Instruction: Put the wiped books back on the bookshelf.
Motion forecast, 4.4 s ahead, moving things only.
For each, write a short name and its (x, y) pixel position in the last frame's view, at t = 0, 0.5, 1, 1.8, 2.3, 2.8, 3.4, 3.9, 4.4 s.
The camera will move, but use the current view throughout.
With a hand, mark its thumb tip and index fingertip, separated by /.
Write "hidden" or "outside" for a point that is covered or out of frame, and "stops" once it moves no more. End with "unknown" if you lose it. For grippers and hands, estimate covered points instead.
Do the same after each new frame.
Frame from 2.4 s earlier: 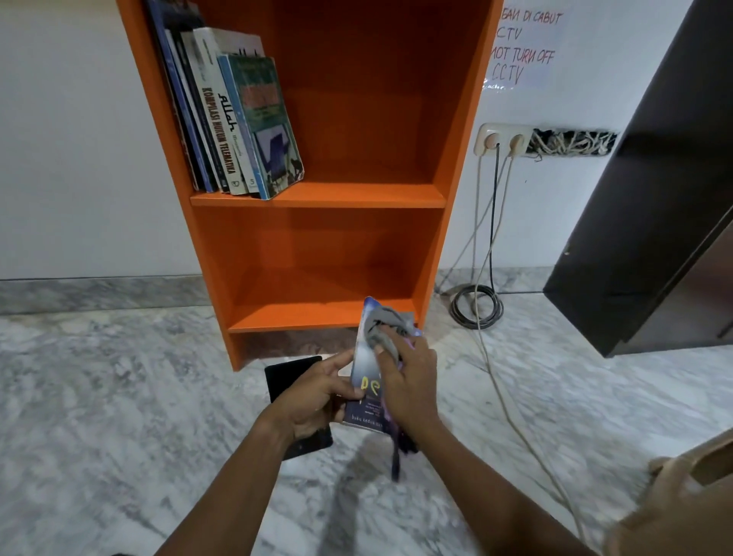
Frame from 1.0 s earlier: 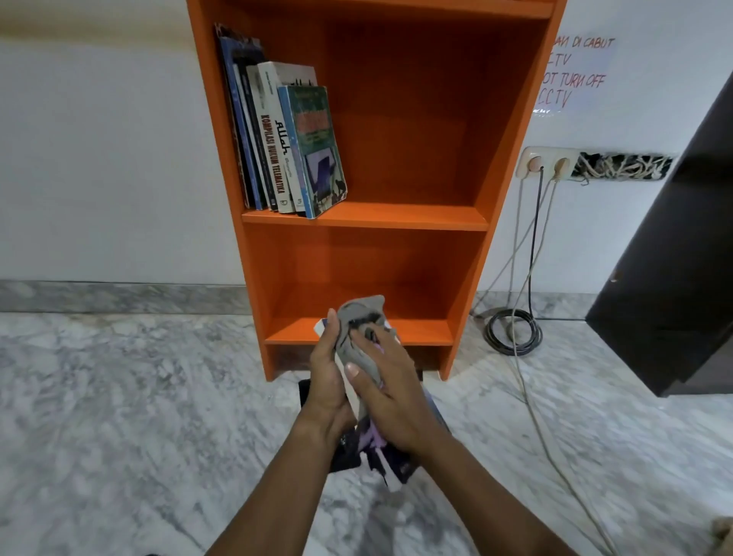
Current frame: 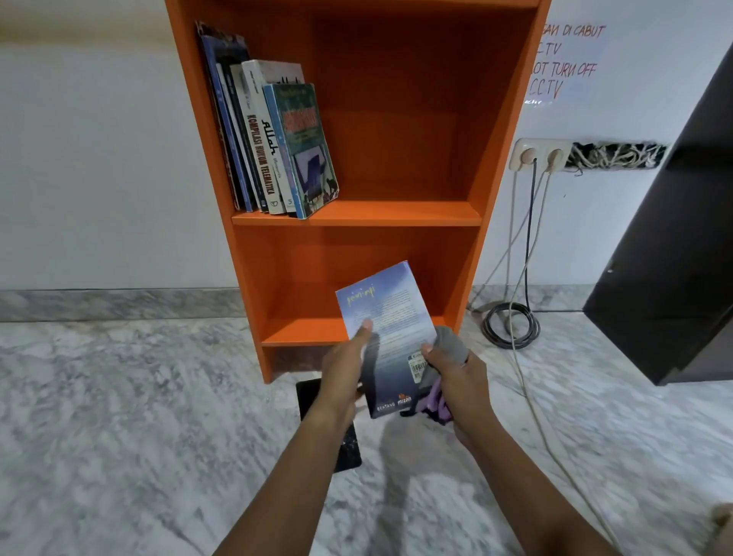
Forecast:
blue paperback with yellow title: (387, 339) (370, 329) (370, 322) (366, 134) (296, 132) (306, 142) (310, 150) stops
gray and purple rag: (442, 373) (374, 346) (420, 340) (417, 167) (372, 172) (348, 203) (361, 233) (386, 396) (434, 369)
black metal bookend: (332, 426) (332, 426) (332, 426) (332, 426) (332, 426) (332, 426) (332, 426) (328, 427) (372, 356)
left hand: (379, 321)/(387, 336) (357, 309)/(391, 317) (348, 283)/(384, 292) (339, 200)/(333, 199) (312, 185)/(299, 188) (312, 193)/(301, 197) (324, 287)/(313, 283) (308, 388)/(311, 386) (329, 384)/(319, 388)
right hand: (424, 348)/(428, 384) (360, 366)/(353, 342) (404, 301)/(400, 293) (398, 122)/(404, 134) (356, 147)/(366, 150) (334, 185)/(341, 186) (349, 215)/(357, 218) (378, 376)/(381, 365) (435, 352)/(436, 361)

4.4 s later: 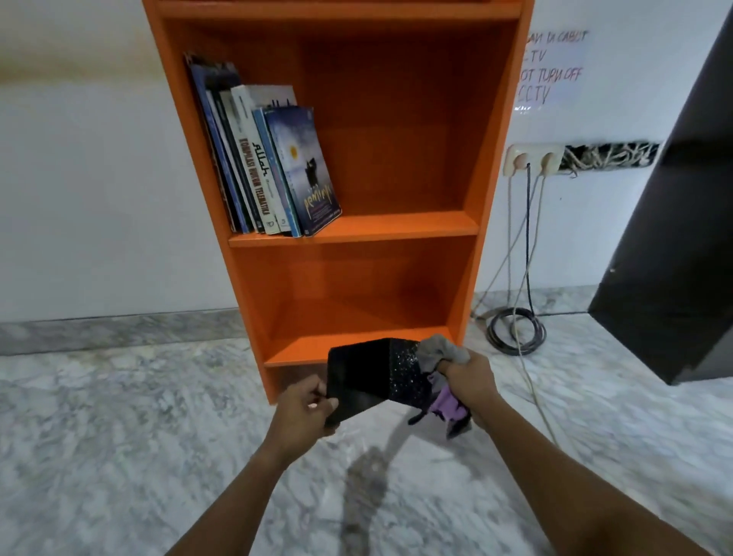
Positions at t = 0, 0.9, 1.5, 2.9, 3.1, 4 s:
gray and purple rag: (441, 382) (380, 320) (390, 395) (358, 344) (334, 369) (401, 388)
black metal bookend: (376, 374) (350, 394) (362, 382) (369, 376) (341, 361) (362, 376)
left hand: (333, 404)/(324, 409) (362, 332)/(396, 347) (351, 337)/(378, 358) (355, 332)/(389, 335) (319, 332)/(354, 344) (351, 330)/(387, 335)
right hand: (440, 364)/(442, 374) (378, 365)/(359, 324) (413, 422)/(389, 416) (356, 342)/(343, 319) (325, 373)/(311, 358) (396, 355)/(390, 354)

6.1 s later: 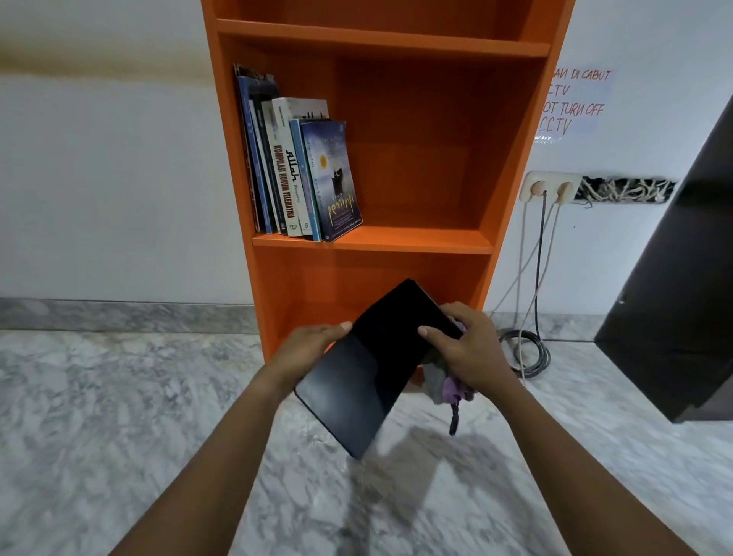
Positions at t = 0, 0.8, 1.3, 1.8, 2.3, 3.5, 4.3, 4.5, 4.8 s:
gray and purple rag: (447, 382) (386, 342) (359, 339) (399, 356) (436, 367) (380, 324) (430, 375) (413, 341) (370, 356)
black metal bookend: (376, 361) (321, 337) (321, 341) (359, 353) (370, 361) (356, 369) (377, 380) (374, 373) (340, 363)
left hand: (357, 325)/(352, 327) (325, 282)/(382, 305) (354, 308)/(373, 317) (368, 315)/(398, 319) (374, 320)/(397, 325) (392, 342)/(419, 333) (400, 396)/(417, 378) (399, 376)/(421, 367) (369, 348)/(390, 338)
right hand: (422, 326)/(423, 321) (384, 368)/(370, 337) (360, 355)/(353, 306) (402, 314)/(392, 330) (439, 323)/(432, 324) (372, 306)/(361, 291) (413, 325)/(408, 347) (406, 297)/(398, 313) (360, 332)/(346, 320)

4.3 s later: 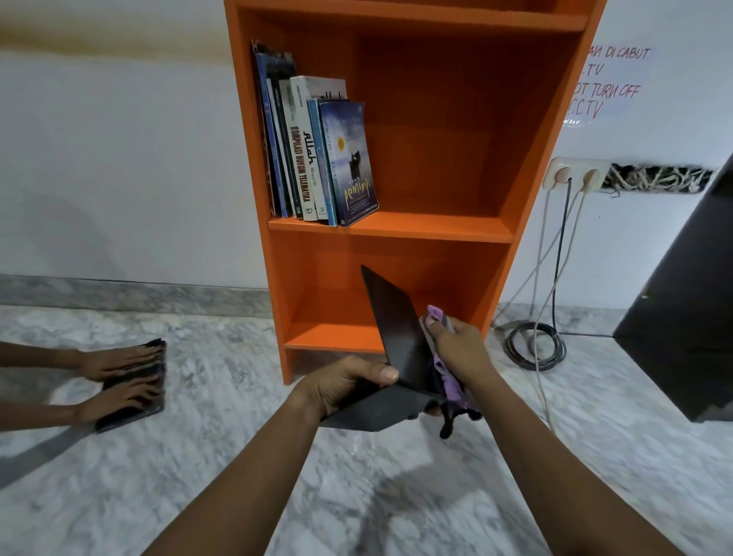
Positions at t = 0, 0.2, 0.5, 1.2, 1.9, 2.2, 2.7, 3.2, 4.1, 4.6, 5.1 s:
gray and purple rag: (444, 365) (429, 329) (386, 343) (433, 334) (421, 271) (458, 213) (414, 225) (401, 204) (390, 209) (386, 214) (376, 214)
black metal bookend: (392, 367) (389, 360) (355, 349) (375, 321) (385, 213) (438, 185) (397, 208) (385, 199) (379, 195) (371, 196) (362, 194)
row of assorted books: (297, 143) (297, 143) (297, 143) (297, 143) (297, 143) (297, 143) (297, 143) (300, 140) (303, 137) (302, 135) (303, 128)
left hand: (416, 384)/(432, 367) (415, 363)/(437, 356) (385, 334)/(406, 326) (421, 351)/(430, 338) (398, 259)/(383, 166) (351, 166)/(329, 139) (346, 183)/(274, 161) (349, 179)/(276, 174) (347, 170)/(287, 167) (346, 167)/(281, 163) (348, 163)/(281, 154)
right hand: (428, 313)/(423, 335) (423, 284)/(415, 301) (376, 318)/(362, 306) (434, 273)/(431, 312) (399, 228)/(392, 195) (450, 176)/(459, 142) (408, 205)/(410, 180) (397, 190)/(402, 158) (382, 194)/(392, 160) (375, 198)/(377, 170) (363, 198)/(361, 183)

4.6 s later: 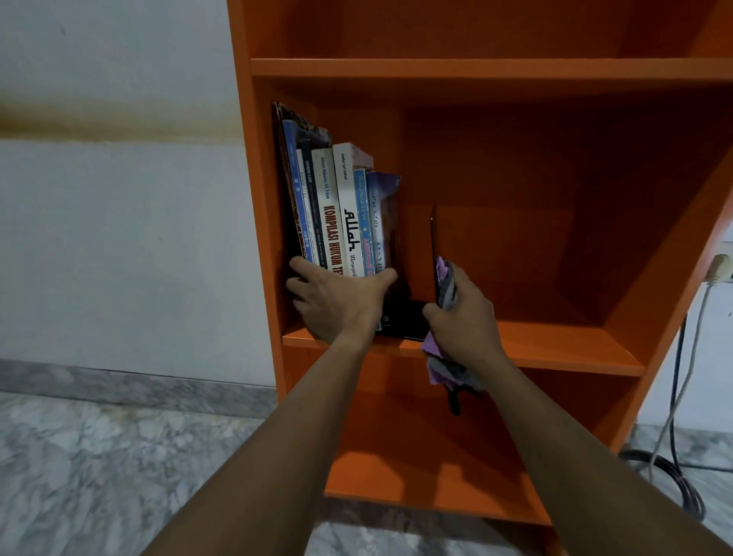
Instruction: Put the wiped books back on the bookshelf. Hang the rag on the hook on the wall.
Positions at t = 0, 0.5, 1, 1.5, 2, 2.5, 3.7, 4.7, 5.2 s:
blue paperback with yellow title: (384, 246) (387, 242) (379, 253) (367, 254) (367, 254) (367, 251) hidden (274, 61) hidden
gray and purple rag: (444, 327) (430, 327) (407, 333) (386, 333) (380, 338) (374, 338) (191, 300) outside outside
black metal bookend: (424, 300) (411, 298) (391, 282) (375, 271) hidden hidden hidden hidden hidden
row of assorted books: (332, 224) (334, 215) (324, 232) (313, 241) (306, 241) (294, 155) (294, 155) (294, 155) hidden
left hand: (389, 265)/(304, 258) (392, 259)/(304, 248) (386, 278)/(299, 263) (335, 293)/(304, 278) (298, 293)/(288, 291) (285, 305)/(274, 307) outside/(49, 87) outside outside
right hand: (429, 304)/(432, 266) (412, 304)/(410, 284) (383, 316)/(382, 285) (359, 301)/(357, 278) (349, 294)/(354, 271) (346, 289)/(360, 273) (432, 199)/(399, 175) outside outside

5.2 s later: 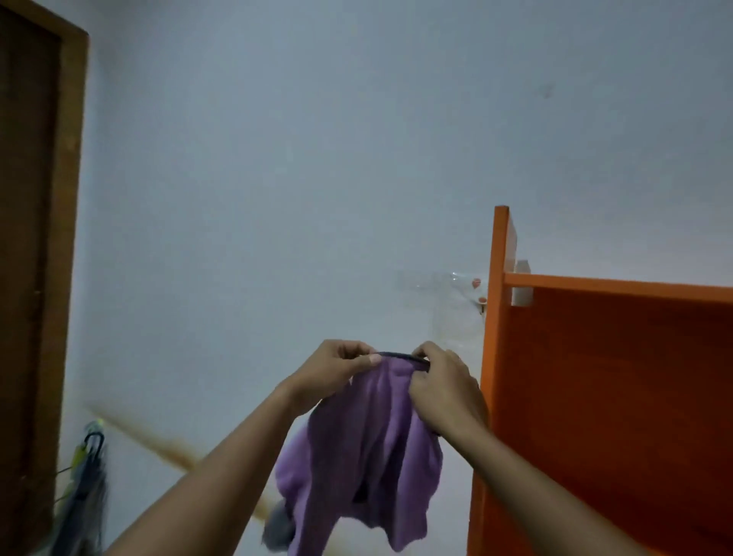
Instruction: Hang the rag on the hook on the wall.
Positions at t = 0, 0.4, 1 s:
gray and purple rag: (364, 447) (384, 392) (456, 357)
left hand: (380, 359)/(380, 370) (397, 322)/(400, 325) (477, 290)/(474, 289)
right hand: (423, 369)/(410, 355) (418, 321)/(410, 332) (489, 309)/(471, 312)

